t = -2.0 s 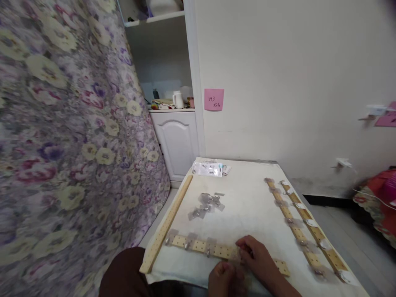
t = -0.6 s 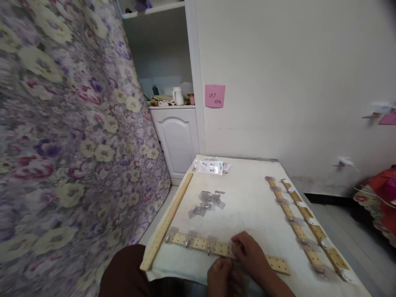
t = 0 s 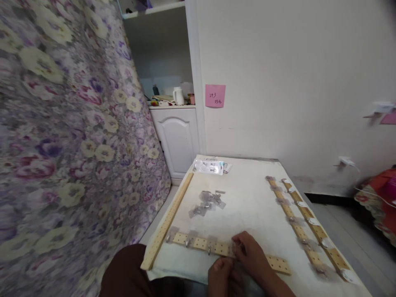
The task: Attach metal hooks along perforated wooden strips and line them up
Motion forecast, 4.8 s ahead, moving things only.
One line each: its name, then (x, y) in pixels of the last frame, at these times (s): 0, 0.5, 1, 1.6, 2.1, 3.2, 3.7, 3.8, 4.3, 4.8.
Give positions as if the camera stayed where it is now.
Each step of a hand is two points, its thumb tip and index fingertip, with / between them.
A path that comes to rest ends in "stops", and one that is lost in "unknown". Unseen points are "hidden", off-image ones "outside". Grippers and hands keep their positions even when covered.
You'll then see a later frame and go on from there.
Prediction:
metal hook with clear pad: (236, 250) (236, 250) (237, 251) (236, 251) (235, 250) (235, 250) (235, 252) (237, 253) (237, 261) (241, 263)
left hand: (231, 256)/(232, 267) (231, 256)/(233, 266) (235, 256)/(235, 269) (231, 256)/(232, 268) (230, 256)/(232, 266) (231, 254)/(233, 267) (234, 256)/(233, 270) (237, 261)/(234, 274) (233, 259)/(229, 268) (237, 264)/(239, 273)
right hand: (238, 248)/(234, 243) (239, 249)/(234, 243) (241, 250)/(236, 244) (239, 249)/(234, 244) (239, 249)/(234, 244) (239, 249)/(234, 244) (237, 248)/(237, 245) (238, 243)/(238, 247) (242, 261)/(241, 264) (243, 254)/(245, 254)

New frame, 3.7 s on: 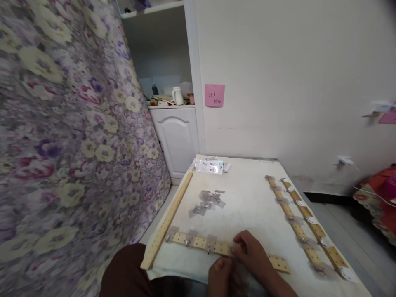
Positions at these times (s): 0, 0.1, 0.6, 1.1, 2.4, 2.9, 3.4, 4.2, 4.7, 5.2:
metal hook with clear pad: (235, 251) (237, 252) (237, 260) (241, 262) (235, 253) (234, 251) stops
left hand: (234, 255)/(233, 269) (237, 260)/(234, 273) (233, 258)/(229, 267) (237, 263)/(239, 272) (231, 253)/(232, 267) (230, 253)/(232, 266) (230, 253)/(232, 267) (231, 252)/(233, 266) (232, 262)/(234, 273) unknown
right hand: (237, 247)/(236, 244) (238, 242)/(238, 246) (242, 259)/(241, 262) (243, 253)/(245, 253) (239, 245)/(238, 243) (238, 244)/(237, 244) (238, 248)/(235, 242) (236, 246)/(234, 240) (248, 261)/(243, 247) (248, 265)/(242, 252)

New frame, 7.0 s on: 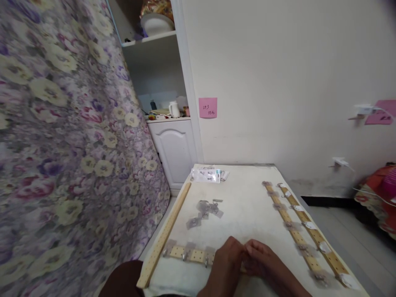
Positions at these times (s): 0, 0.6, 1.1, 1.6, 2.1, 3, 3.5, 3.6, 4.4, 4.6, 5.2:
metal hook with clear pad: (237, 239) (253, 247) (251, 255) (252, 261) (250, 263) (254, 270) (255, 268) stops
left hand: (243, 255)/(249, 259) (253, 256)/(251, 255) (255, 265)/(252, 268) (244, 262)/(246, 269) (247, 266)/(246, 260) (254, 277)/(256, 287) (255, 273)/(256, 284) (256, 273)/(258, 285) (257, 271)/(260, 283) stops
right hand: (247, 247)/(248, 256) (256, 249)/(251, 240) (254, 259)/(248, 249) (261, 262)/(256, 264) (252, 261)/(253, 264) (252, 258)/(255, 260) (259, 257)/(257, 259) (260, 258)/(257, 259) (261, 257)/(259, 260) (261, 258)/(259, 260) (260, 261)/(259, 260)

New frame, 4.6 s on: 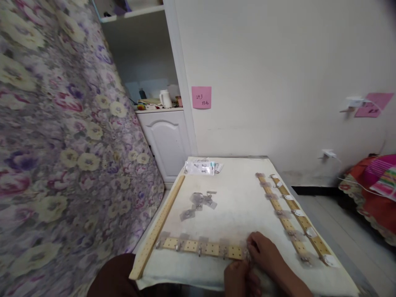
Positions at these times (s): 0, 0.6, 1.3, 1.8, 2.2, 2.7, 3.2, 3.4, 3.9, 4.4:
left hand: (247, 257)/(251, 270) (246, 257)/(251, 269) (248, 258)/(252, 268) (249, 255)/(252, 268) (247, 259)/(251, 269) (249, 257)/(254, 272) (246, 281)/(240, 293) (205, 229)/(207, 234) (183, 216)/(186, 216) (185, 214)/(184, 216)
right hand: (252, 245)/(250, 247) (251, 248)/(250, 248) (255, 234)/(252, 230) (257, 236)/(256, 239) (249, 249)/(249, 243) (248, 249)/(248, 243) (254, 231)/(250, 231) (252, 231)/(250, 234) (249, 232)/(247, 236) (247, 234)/(246, 237)

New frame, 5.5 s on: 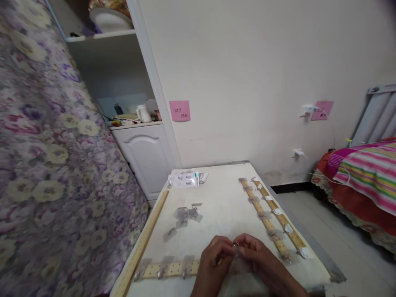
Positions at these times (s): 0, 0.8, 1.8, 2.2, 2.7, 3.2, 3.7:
metal hook with clear pad: (236, 248) (233, 254) (245, 263) (259, 270) (260, 268) stops
left hand: (235, 256)/(236, 261) (229, 257)/(232, 264) (243, 261)/(241, 267) (265, 275)/(264, 281) (261, 270)/(262, 277) stops
right hand: (240, 248)/(237, 247) (236, 246)/(239, 255) (245, 247)/(249, 251) (255, 250)/(257, 256) (258, 251)/(258, 255) (257, 252)/(255, 254) (255, 256)/(254, 253)

